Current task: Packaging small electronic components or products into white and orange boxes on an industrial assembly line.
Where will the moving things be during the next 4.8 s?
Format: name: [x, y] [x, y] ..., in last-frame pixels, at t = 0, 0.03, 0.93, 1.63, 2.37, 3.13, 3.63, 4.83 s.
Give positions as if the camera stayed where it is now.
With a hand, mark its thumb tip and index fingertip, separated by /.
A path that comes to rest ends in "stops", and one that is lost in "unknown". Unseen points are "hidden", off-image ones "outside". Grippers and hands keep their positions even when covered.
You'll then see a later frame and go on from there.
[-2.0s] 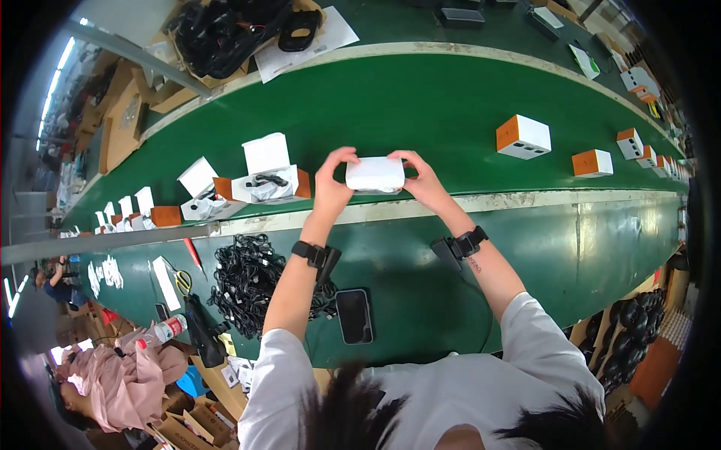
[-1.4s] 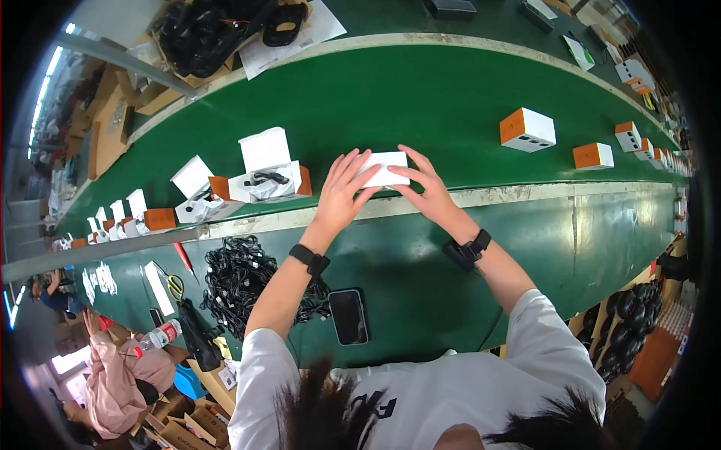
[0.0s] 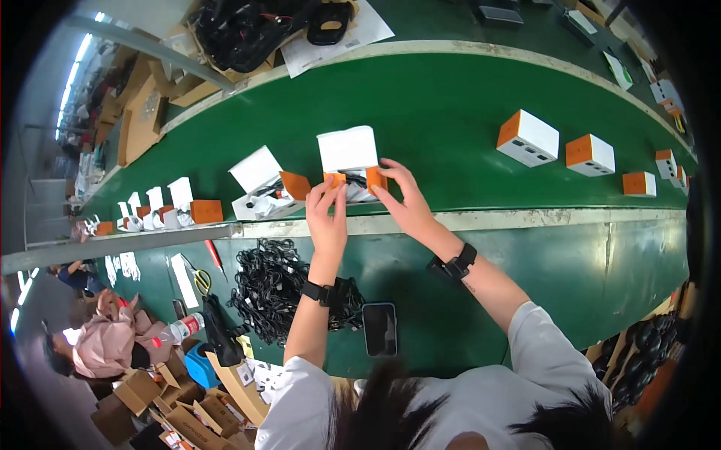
white and orange box: [353, 180] [354, 180] [376, 182] [396, 178] [472, 174] stops
white and orange box: [268, 195] [268, 195] [268, 195] [268, 195] [268, 195] [326, 187] [333, 190] [345, 190]
left hand: [343, 194]/[338, 183] [344, 193]/[339, 184] [378, 207]/[373, 173] [399, 219]/[401, 196] [374, 192]/[362, 166] [313, 200]/[305, 192] [325, 201]/[276, 173] [362, 223]/[359, 193]
right hand: [374, 192]/[376, 163] [373, 190]/[376, 161] [417, 199]/[397, 183] [428, 204]/[415, 190] [569, 316]/[567, 315] [403, 221]/[395, 193] [348, 203]/[339, 185] [370, 212]/[364, 177]

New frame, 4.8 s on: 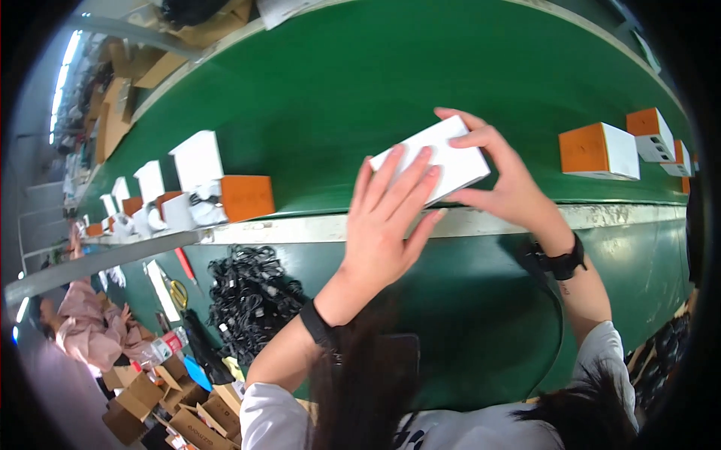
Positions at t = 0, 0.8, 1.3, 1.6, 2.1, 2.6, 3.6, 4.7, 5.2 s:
white and orange box: [430, 161] [646, 127] stops
white and orange box: [225, 198] [324, 171] [383, 168] [401, 174] [422, 174] [439, 187] [610, 116] stops
white and orange box: [169, 210] [169, 210] [169, 210] [169, 210] [169, 210] [169, 210] [334, 175] [428, 190] [446, 183]
left hand: [434, 214]/[439, 168] [375, 192]/[364, 204] [314, 179]/[317, 151] [368, 182]/[349, 125] [392, 213]/[389, 147] [421, 225]/[434, 186] [386, 224]/[377, 217] [409, 231]/[399, 173] [429, 235]/[447, 196]
right hand: [451, 199]/[448, 144] [429, 206]/[421, 148] [417, 170]/[430, 128] [430, 183]/[404, 150] [455, 222]/[434, 191] [474, 226]/[457, 196] [377, 213]/[359, 151] [458, 209]/[428, 169] [483, 224]/[469, 198]

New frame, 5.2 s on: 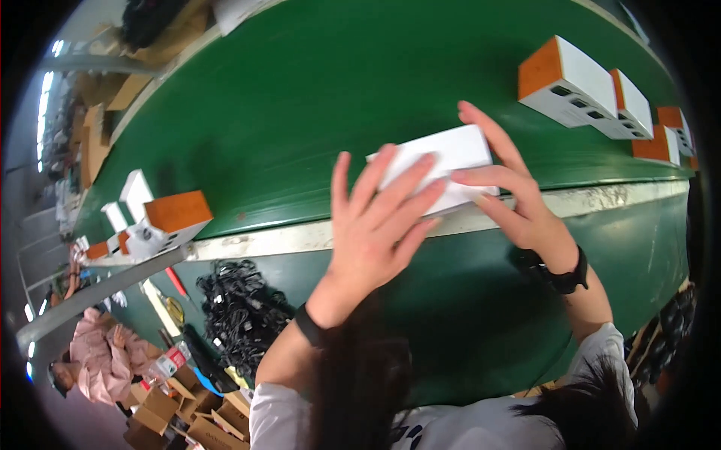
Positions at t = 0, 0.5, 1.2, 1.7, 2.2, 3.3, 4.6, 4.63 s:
white and orange box: [437, 171] [495, 66] [521, 67] stops
white and orange box: [167, 220] [167, 220] [278, 164] [307, 157] [334, 155] [447, 130] [578, 104] [578, 104]
white and orange box: [122, 241] [122, 241] [122, 241] [122, 241] [122, 241] hidden [229, 197] [231, 195]
left hand: [424, 221]/[437, 183] [200, 207]/[160, 221] [280, 200]/[267, 176] [297, 169]/[292, 137] [328, 172]/[311, 138] [464, 135]/[468, 104] [255, 176]/[237, 181] [259, 173]/[242, 178]
right hand: [474, 206]/[458, 183] [516, 91]/[517, 57] [319, 174]/[306, 131] [338, 149]/[355, 78] [353, 150]/[321, 126] [483, 154]/[466, 122] [596, 145]/[596, 120] [595, 147]/[595, 122]

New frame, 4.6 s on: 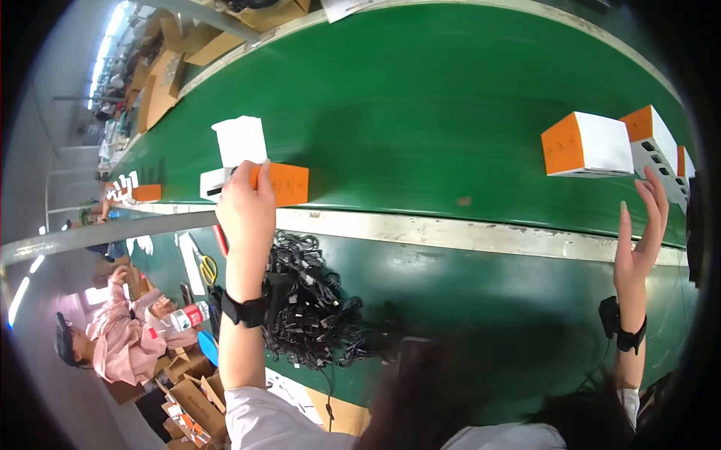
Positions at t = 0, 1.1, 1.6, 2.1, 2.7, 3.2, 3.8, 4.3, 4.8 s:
white and orange box: [254, 180] [592, 183] [605, 177] [621, 203] [655, 251] [658, 272] [641, 198] hidden hidden
left hand: [269, 170]/[254, 171] [444, 178]/[443, 135] [499, 196]/[488, 145] [523, 218]/[543, 186] [534, 220]/[558, 208] [554, 220]/[579, 207] [609, 200]/[605, 138] [416, 314]/[416, 294] [390, 343]/[387, 328]
right hand: [627, 208]/[633, 180] [524, 193]/[555, 145] [542, 192]/[553, 153] [570, 227]/[573, 195] [578, 223]/[579, 206] [586, 228]/[596, 212] [623, 272]/[632, 246] [601, 320]/[604, 298] [602, 315]/[603, 296]

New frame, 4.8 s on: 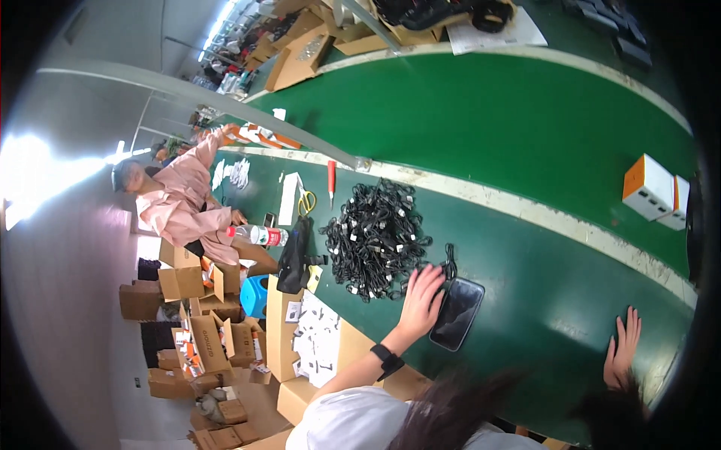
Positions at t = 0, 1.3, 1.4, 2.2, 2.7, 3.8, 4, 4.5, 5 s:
left hand: [438, 293]/[441, 275] [438, 294]/[438, 273] [438, 295]/[437, 274] [437, 299]/[436, 276] [439, 299]/[438, 277] [438, 303]/[439, 281] [426, 296]/[426, 273] unknown

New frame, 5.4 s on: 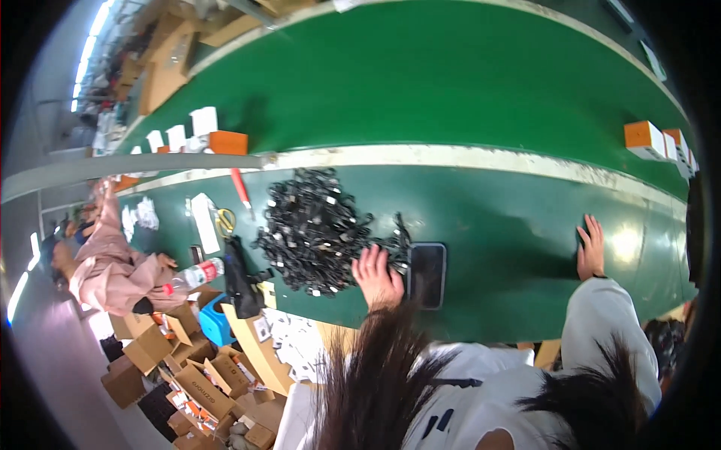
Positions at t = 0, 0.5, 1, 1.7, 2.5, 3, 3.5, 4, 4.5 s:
white and orange box: [219, 141] [219, 141] [219, 141] [219, 141] [219, 141] [219, 141] [249, 142] [372, 88] [369, 95]
left hand: [392, 270]/[383, 251] [399, 265]/[390, 246] [404, 262]/[396, 244] [400, 268]/[391, 252] [403, 260]/[394, 242] [405, 265]/[396, 246] [404, 266]/[395, 249] [405, 260]/[397, 242] [406, 260]/[397, 242]
right hand: [583, 247]/[580, 228] [578, 245]/[578, 228] [605, 203]/[610, 166] unknown

